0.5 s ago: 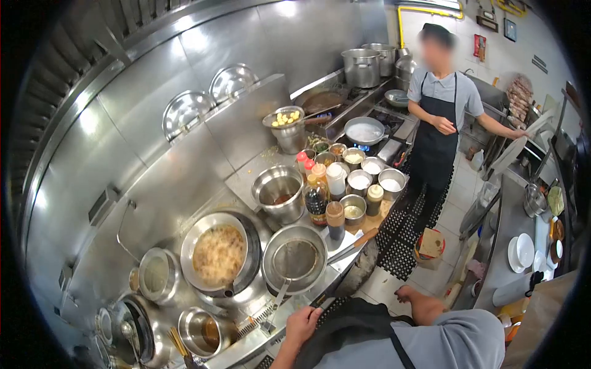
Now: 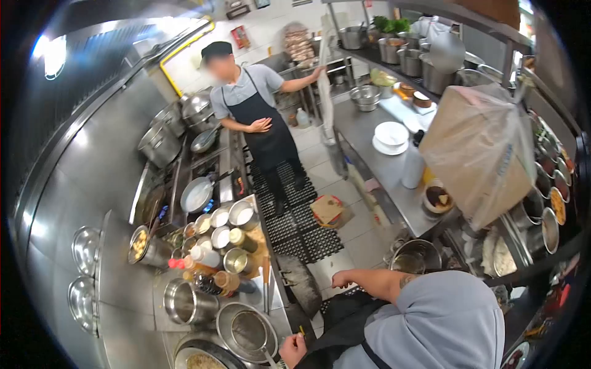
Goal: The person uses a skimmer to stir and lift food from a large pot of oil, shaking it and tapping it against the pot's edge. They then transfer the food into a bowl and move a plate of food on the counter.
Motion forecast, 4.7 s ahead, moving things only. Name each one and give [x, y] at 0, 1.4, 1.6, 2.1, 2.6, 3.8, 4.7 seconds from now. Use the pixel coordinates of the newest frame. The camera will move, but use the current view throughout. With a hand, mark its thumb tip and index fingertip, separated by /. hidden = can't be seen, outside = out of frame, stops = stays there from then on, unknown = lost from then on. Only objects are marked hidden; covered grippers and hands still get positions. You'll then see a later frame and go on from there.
metal wok with frying food: [199, 362] [199, 362] [199, 362] [199, 362] [199, 362] [199, 362] outside
left hand: [301, 333]/[301, 335] [296, 360]/[296, 360] [292, 360]/[293, 360] [257, 362]/[258, 364] [305, 360]/[303, 360] [306, 368]/outside outside
right hand: [332, 287]/[338, 287] [403, 222]/[411, 225] [403, 221]/[410, 223] [404, 219]/[410, 222] stops

